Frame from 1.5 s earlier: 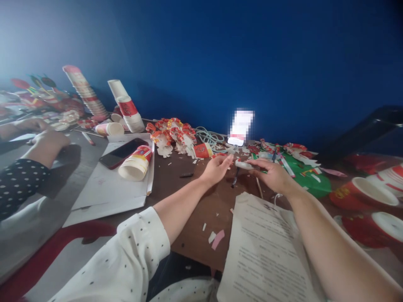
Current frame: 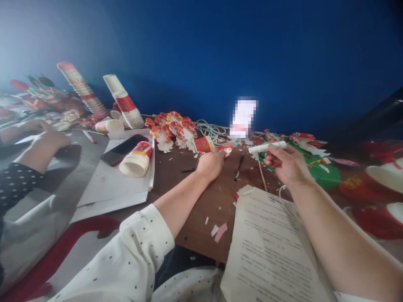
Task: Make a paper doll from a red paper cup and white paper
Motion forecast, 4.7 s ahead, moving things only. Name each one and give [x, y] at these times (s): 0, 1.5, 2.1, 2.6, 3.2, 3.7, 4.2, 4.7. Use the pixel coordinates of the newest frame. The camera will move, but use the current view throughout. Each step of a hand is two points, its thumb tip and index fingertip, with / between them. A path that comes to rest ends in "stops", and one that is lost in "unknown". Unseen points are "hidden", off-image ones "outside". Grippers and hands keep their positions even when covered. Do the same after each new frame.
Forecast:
white glue tube: [267, 148] [233, 157] [229, 154] [229, 154] [266, 148] [267, 153] [267, 159] [267, 159]
left hand: [223, 159]/[223, 159] [222, 162]/[221, 163] [223, 163]/[223, 166] [222, 163]/[223, 165] [220, 165]/[223, 162] [219, 167]/[222, 165] [220, 163]/[222, 161] [219, 162]/[221, 164]
right hand: [269, 146]/[269, 147] [231, 160]/[234, 158] [228, 156]/[233, 157] [229, 155]/[234, 157] [269, 149]/[270, 143] [257, 159]/[255, 148] [231, 164]/[219, 149] [233, 163]/[222, 157]

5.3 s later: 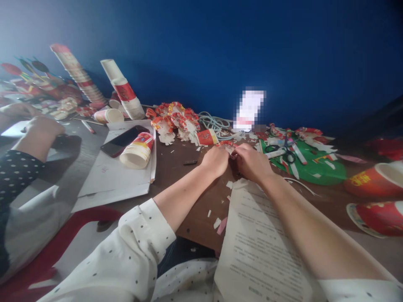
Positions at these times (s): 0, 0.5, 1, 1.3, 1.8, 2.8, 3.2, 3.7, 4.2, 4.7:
round paper doll head with red fringe: [229, 148] [231, 150] [231, 149] [231, 149] [231, 150] [234, 138] [249, 140] [238, 142] stops
left hand: [229, 156]/[227, 157] [230, 158]/[227, 159] [225, 157]/[226, 158] [228, 157]/[232, 158] [231, 156]/[231, 158] [233, 149]/[233, 151] [242, 153]/[236, 158] [238, 146]/[234, 151] stops
right hand: [238, 156]/[232, 154] [252, 149]/[242, 144] [257, 150]/[249, 145] [255, 151]/[247, 147] [252, 153]/[244, 149] [239, 151]/[237, 157] [246, 147]/[246, 151] [239, 150]/[237, 153] [238, 148]/[236, 154] [240, 147]/[241, 154]

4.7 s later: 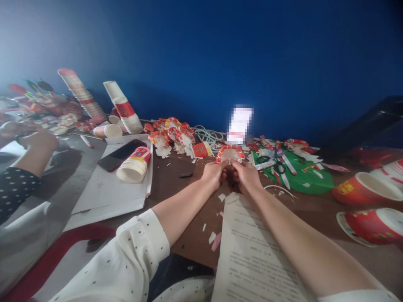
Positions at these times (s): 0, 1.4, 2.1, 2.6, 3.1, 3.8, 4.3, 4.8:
round paper doll head with red fringe: [230, 155] [231, 156] [228, 154] [228, 156] [226, 156] [225, 161] stops
left hand: [230, 159]/[225, 166] [229, 161]/[226, 166] [227, 160]/[224, 164] [228, 161]/[224, 166] [224, 161]/[222, 163] [223, 162]/[223, 166] [216, 153]/[211, 148] [219, 155]/[218, 156]
right hand: [232, 160]/[234, 166] [235, 158]/[236, 165] [229, 161]/[232, 161] [229, 162]/[232, 163] [229, 163]/[231, 162] [271, 162]/[272, 165] [269, 159]/[270, 162] unknown

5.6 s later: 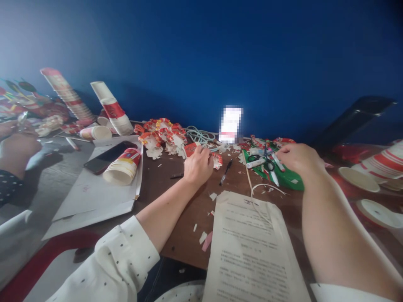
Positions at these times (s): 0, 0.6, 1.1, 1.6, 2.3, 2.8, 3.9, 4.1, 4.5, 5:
white paper doll body cutout: [242, 157] [242, 157] [239, 152] [236, 147] [214, 149] [222, 155] [226, 153] stops
left hand: [212, 156]/[211, 156] [220, 170]/[218, 171] [218, 170]/[218, 170] [221, 172]/[220, 171] [214, 154]/[212, 160] [219, 156]/[219, 162] [212, 163]/[203, 151] [211, 164]/[204, 153] [206, 159]/[203, 150] [205, 159]/[201, 151]
right hand: [278, 156]/[277, 159] [249, 153]/[249, 155] [238, 157]/[241, 154] [236, 150]/[239, 150] [218, 164]/[216, 159] [228, 155]/[227, 156] [230, 154]/[231, 156] stops

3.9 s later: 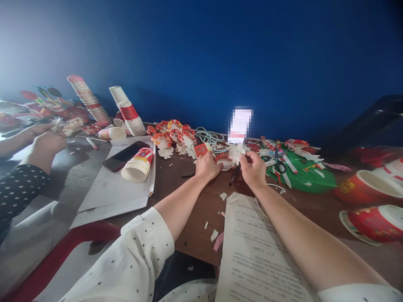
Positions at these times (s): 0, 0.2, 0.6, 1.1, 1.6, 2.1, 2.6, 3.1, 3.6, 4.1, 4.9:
round paper doll head with red fringe: [224, 161] [222, 162] [223, 163] [223, 161] [221, 157] [217, 153] [215, 147] [217, 149] [221, 149] stops
white paper doll body cutout: [236, 154] [235, 153] [236, 153] [237, 151] [238, 150] [241, 151] [224, 163] [220, 166] [221, 168] stops
left hand: [222, 163]/[213, 152] [220, 164]/[213, 153] [215, 159]/[213, 151] [214, 160]/[211, 151] [217, 162]/[208, 150] [213, 155]/[206, 149] [212, 148]/[212, 149] [214, 148]/[213, 152] [219, 151]/[216, 153] stops
right hand: [240, 154]/[241, 157] [240, 154]/[240, 157] [240, 154]/[241, 157] [240, 155]/[241, 155] [240, 156]/[241, 154] [243, 156]/[244, 151] [229, 167]/[226, 164] [225, 169]/[222, 166] [222, 161]/[223, 162] [226, 161]/[223, 158] [226, 159]/[224, 157]

